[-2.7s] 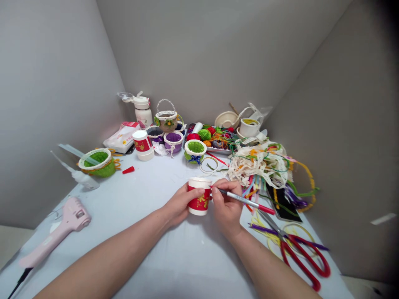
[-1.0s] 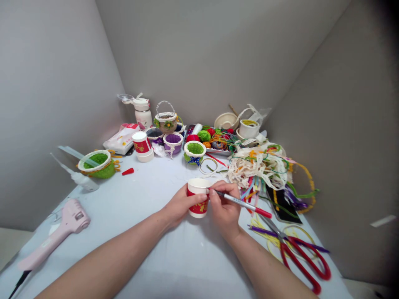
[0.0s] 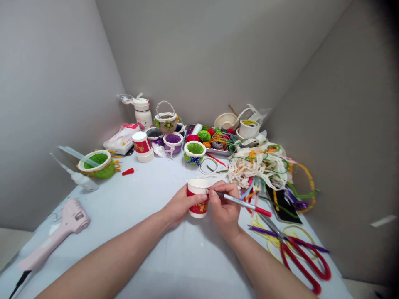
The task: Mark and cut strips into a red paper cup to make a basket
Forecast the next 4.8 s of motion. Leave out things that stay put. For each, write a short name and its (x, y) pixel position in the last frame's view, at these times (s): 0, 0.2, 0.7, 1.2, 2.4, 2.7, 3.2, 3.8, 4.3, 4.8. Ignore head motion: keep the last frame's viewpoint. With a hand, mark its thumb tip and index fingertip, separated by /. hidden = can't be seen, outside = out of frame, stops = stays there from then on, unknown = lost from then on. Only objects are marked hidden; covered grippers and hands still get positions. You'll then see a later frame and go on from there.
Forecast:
left hand: (209, 196)/(209, 183) (209, 196)/(209, 183) (208, 195)/(208, 184) (200, 186)/(206, 183) (207, 194)/(204, 183) stops

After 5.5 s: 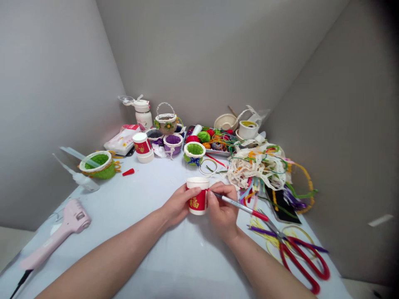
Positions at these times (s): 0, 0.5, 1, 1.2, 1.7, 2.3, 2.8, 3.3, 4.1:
red and white paper cup: (198, 196) (198, 198) (198, 197) (198, 197) (198, 197) (198, 198) (198, 198) (196, 193) (206, 199)
red and silver marker pen: (238, 205) (239, 205) (238, 204) (238, 204) (238, 204) (238, 204) (238, 204) (230, 211) (232, 214)
left hand: (203, 189)/(206, 183) (206, 193)/(206, 183) (206, 194)/(207, 182) (206, 193)/(206, 182) (207, 194)/(207, 183) (206, 194)/(206, 183) (207, 193)/(206, 184) (195, 181)/(203, 182) (200, 187)/(212, 190)
right hand: (212, 192)/(215, 194) (212, 191)/(217, 193) (212, 191)/(216, 193) (212, 190)/(216, 193) (212, 190)/(216, 193) (212, 190)/(217, 193) (212, 190)/(217, 193) (216, 188)/(212, 184) (209, 204)/(220, 197)

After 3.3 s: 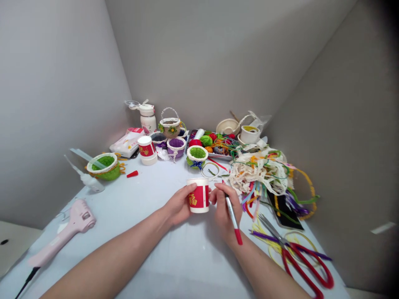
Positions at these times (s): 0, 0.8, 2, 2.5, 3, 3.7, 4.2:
red and white paper cup: (199, 196) (208, 202) (214, 200) stops
red and silver marker pen: (232, 214) (234, 217) (233, 228) (220, 246) (224, 244) (233, 244) (239, 248)
left hand: (198, 184)/(206, 185) (202, 190)/(214, 193) (206, 193)/(216, 196) (206, 193)/(214, 196) (205, 192)/(215, 195) (204, 190)/(216, 194) (203, 190)/(217, 196)
right hand: (219, 192)/(215, 187) (211, 207)/(222, 201) (221, 212)/(230, 199) (214, 229)/(208, 225) (217, 228)/(211, 220) (225, 230)/(221, 222) (230, 232)/(227, 225)

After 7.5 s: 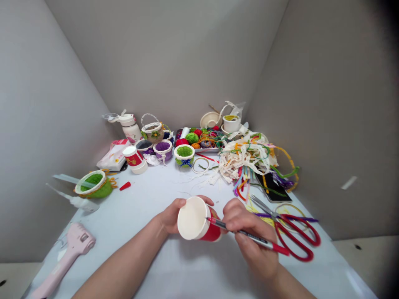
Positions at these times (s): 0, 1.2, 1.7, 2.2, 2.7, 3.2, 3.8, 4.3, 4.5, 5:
red and white paper cup: (199, 220) (199, 241) (200, 251) (199, 256) (202, 251) (210, 198) (214, 198) (202, 188) (199, 186) (198, 186)
red and silver marker pen: (247, 235) (242, 232) (237, 229) (231, 227) (234, 211) (222, 204) (230, 195) (229, 194) (227, 197) (227, 198)
left hand: (187, 201)/(213, 204) (187, 219)/(215, 212) (190, 231)/(216, 217) (193, 242)/(218, 225) (195, 234)/(217, 218) (196, 190)/(209, 188) (213, 211)/(209, 188) (209, 202)/(198, 184) (206, 198)/(194, 183) (203, 195)/(194, 183)
right hand: (237, 232)/(228, 231) (236, 231)/(228, 233) (235, 231)/(228, 235) (233, 231)/(225, 235) (236, 208)/(229, 205) (207, 213)/(222, 195) (219, 199)/(216, 188) (216, 195)/(225, 191) stops

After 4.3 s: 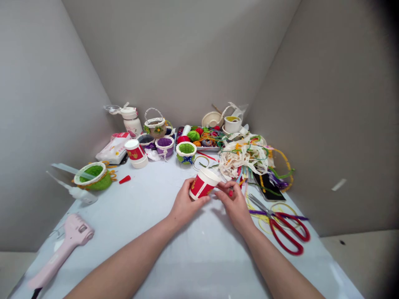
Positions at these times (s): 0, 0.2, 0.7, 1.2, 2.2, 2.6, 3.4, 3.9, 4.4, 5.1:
red and white paper cup: (204, 184) (201, 182) (200, 182) (199, 180) (184, 178) (183, 178) (178, 176) (176, 177) (177, 179) (188, 179)
red and silver marker pen: (233, 190) (231, 192) (230, 194) (229, 195) (210, 193) (210, 197) (212, 201) stops
red-handled scissors: (278, 221) (278, 221) (278, 221) (278, 221) (278, 221) (278, 221) (278, 221) (278, 221) (276, 222) (287, 220)
left hand: (211, 197)/(200, 181) (207, 194)/(196, 179) (205, 191)/(196, 180) (201, 187)/(191, 179) (174, 169)/(182, 163) (175, 171)/(182, 164) (171, 167)/(177, 164) (170, 167)/(179, 164) (171, 169)/(181, 165) (177, 167)/(185, 166)
right hand: (218, 191)/(226, 188) (217, 191)/(226, 190) (217, 190)/(227, 190) (218, 190)/(224, 190) (217, 200)/(205, 192) (219, 204)/(201, 191) (221, 207)/(200, 193) (235, 211)/(221, 204) (289, 237)/(284, 226) (290, 233)/(288, 223)

